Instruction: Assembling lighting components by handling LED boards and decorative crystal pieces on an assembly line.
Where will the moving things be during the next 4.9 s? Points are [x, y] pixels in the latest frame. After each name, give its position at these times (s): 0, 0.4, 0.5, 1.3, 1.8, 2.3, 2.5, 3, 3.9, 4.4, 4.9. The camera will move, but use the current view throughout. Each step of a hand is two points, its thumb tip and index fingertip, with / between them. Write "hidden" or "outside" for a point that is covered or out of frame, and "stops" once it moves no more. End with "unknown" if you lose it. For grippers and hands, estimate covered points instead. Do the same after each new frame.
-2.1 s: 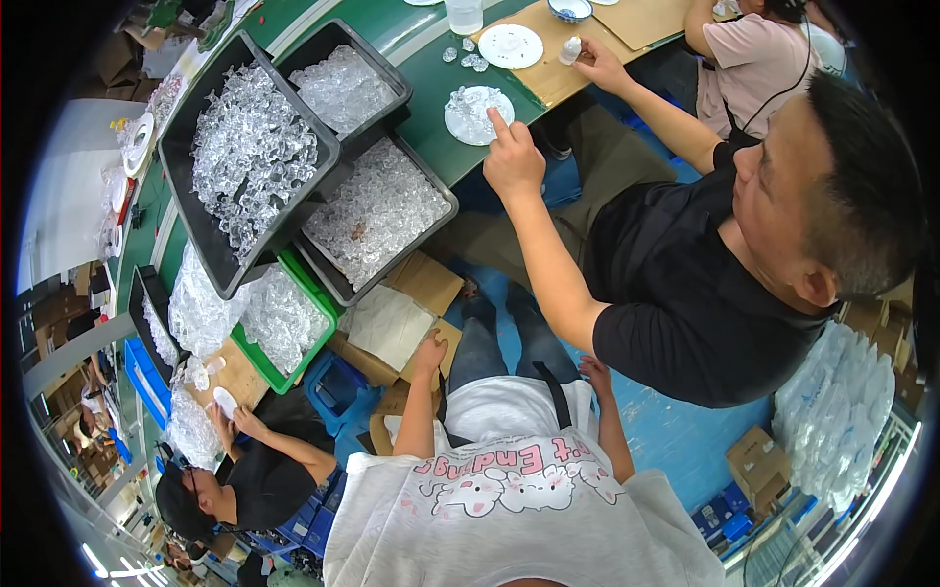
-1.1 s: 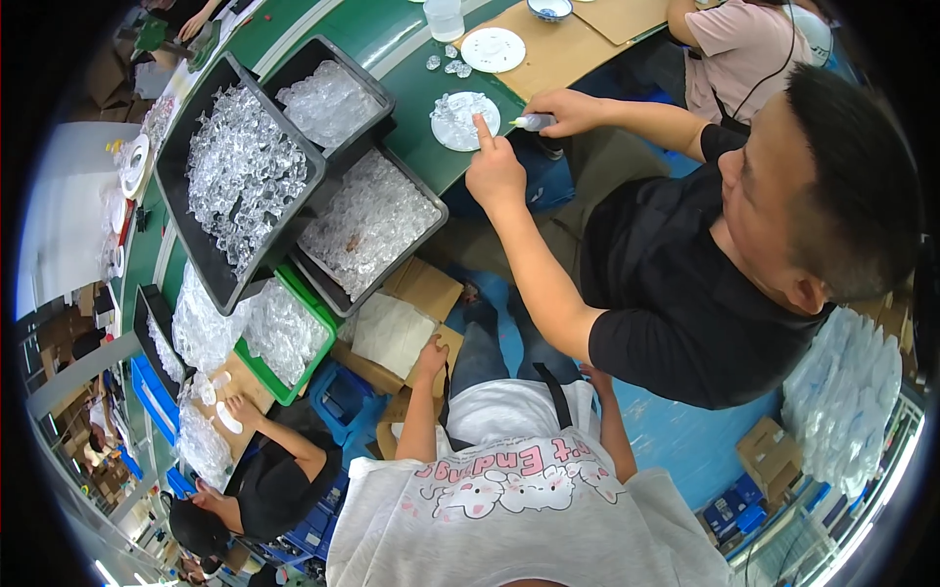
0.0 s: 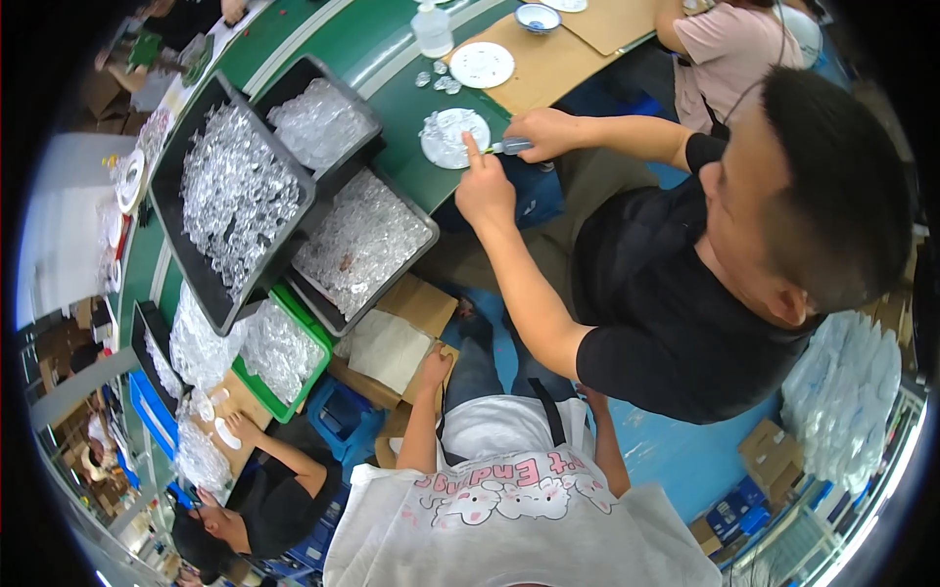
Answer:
left hand: [453, 354]/[446, 342] [452, 368]/[446, 357] [450, 372]/[443, 362] [442, 361]/[434, 350] stops

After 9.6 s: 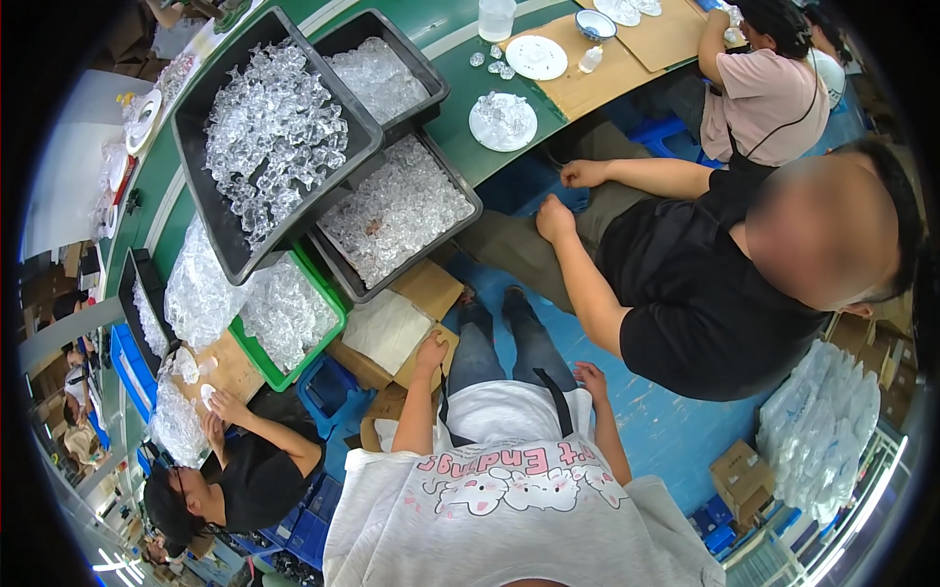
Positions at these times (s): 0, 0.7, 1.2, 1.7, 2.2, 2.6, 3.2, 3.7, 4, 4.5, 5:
left hand: [447, 343]/[439, 331] [445, 333]/[438, 321] [433, 347]/[422, 337] [433, 335]/[424, 325] outside unknown
right hand: [580, 368]/[575, 363] [590, 367]/[586, 362] [595, 356]/[590, 353] [603, 369]/[601, 361] [555, 207]/[549, 207] [543, 178]/[535, 180] [540, 186]/[524, 188] [585, 389]/[582, 386] [591, 390]/[586, 386] stops

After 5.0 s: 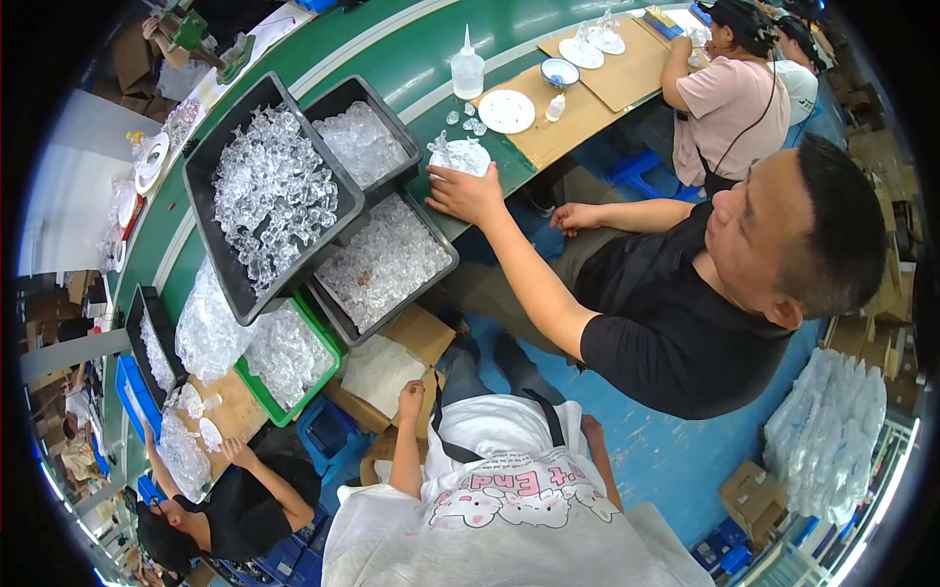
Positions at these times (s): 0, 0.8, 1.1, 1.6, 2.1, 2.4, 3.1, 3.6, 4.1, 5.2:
left hand: [419, 384]/[421, 381] [421, 378]/[423, 376] [420, 377]/[422, 374] [422, 376]/[423, 373] [422, 367]/[424, 362] [427, 358]/[428, 353] [417, 321]/[419, 313] [418, 283]/[411, 265] [410, 284]/[397, 268] [426, 293]/[414, 275]
right hand: [581, 418]/[576, 414] [581, 418]/[575, 416] [580, 417]/[575, 415] [579, 416]/[574, 413] [577, 414]/[573, 411] [579, 411]/[575, 406] [564, 393]/[561, 388] [561, 377]/[564, 375] [542, 310]/[541, 299] [455, 149]/[454, 144]

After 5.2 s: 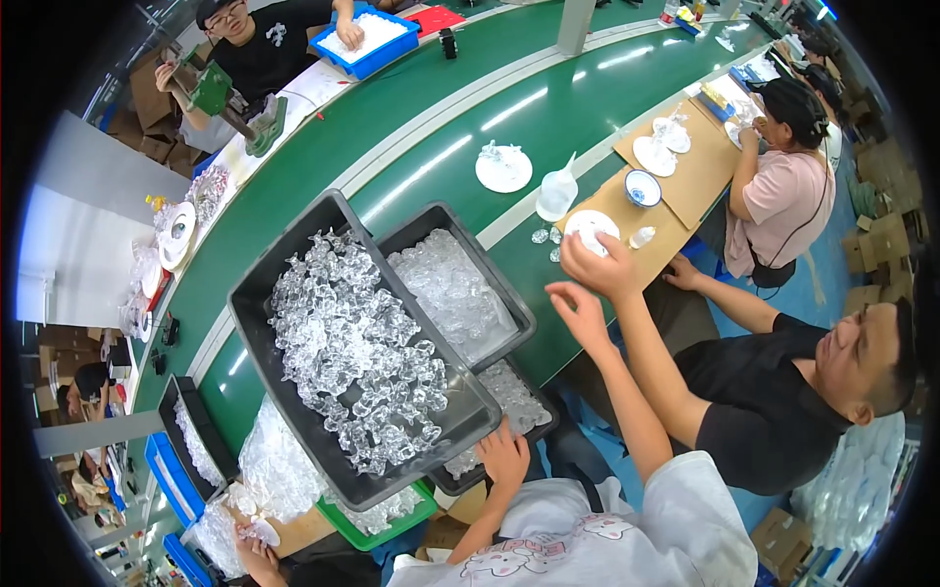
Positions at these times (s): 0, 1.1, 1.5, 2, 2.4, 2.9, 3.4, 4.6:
right hand: [554, 301]/[551, 292] [618, 432]/[615, 428] [619, 437]/[617, 432] [617, 435]/[613, 430] [616, 435]/[614, 429] [614, 437]/[612, 432] [616, 440]/[613, 434] [626, 477]/[623, 475]

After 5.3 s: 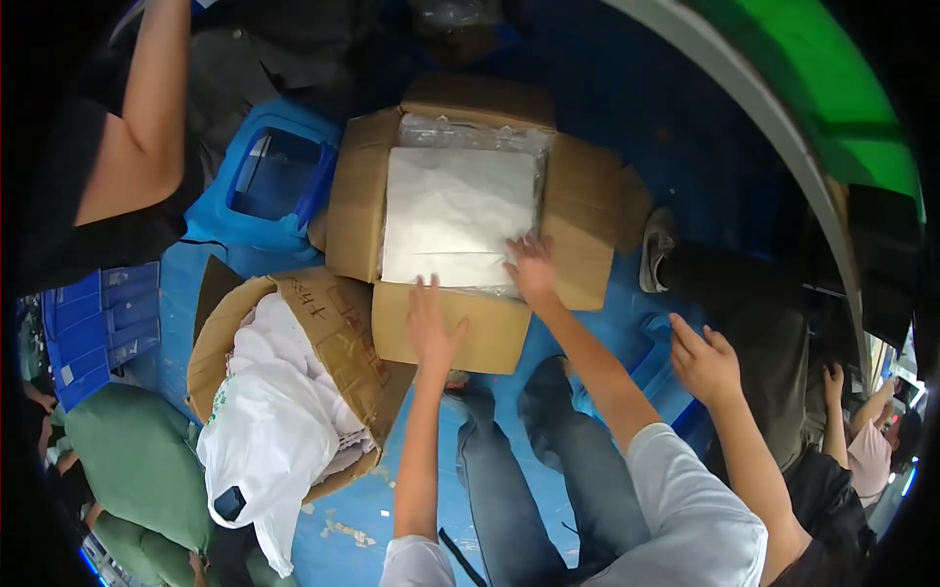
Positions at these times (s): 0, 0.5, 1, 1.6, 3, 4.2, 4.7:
crumpled white packing paper: [458, 217] [352, 272] [428, 262] [429, 275] stops
flat translucent packing sheet: hidden [344, 168] [379, 160] stops
left hand: [465, 316]/[435, 277] [347, 279]/[338, 277] [436, 311]/[452, 281] [437, 356]/[458, 316] [403, 547]/[370, 528] [370, 483]/[354, 464] [318, 478]/[316, 465]
right hand: [506, 263]/[510, 241] [497, 220]/[498, 207] [513, 235]/[526, 208] [598, 299]/[606, 277] [637, 497]/[618, 486] [348, 424]/[347, 422] [347, 441]/[352, 440]

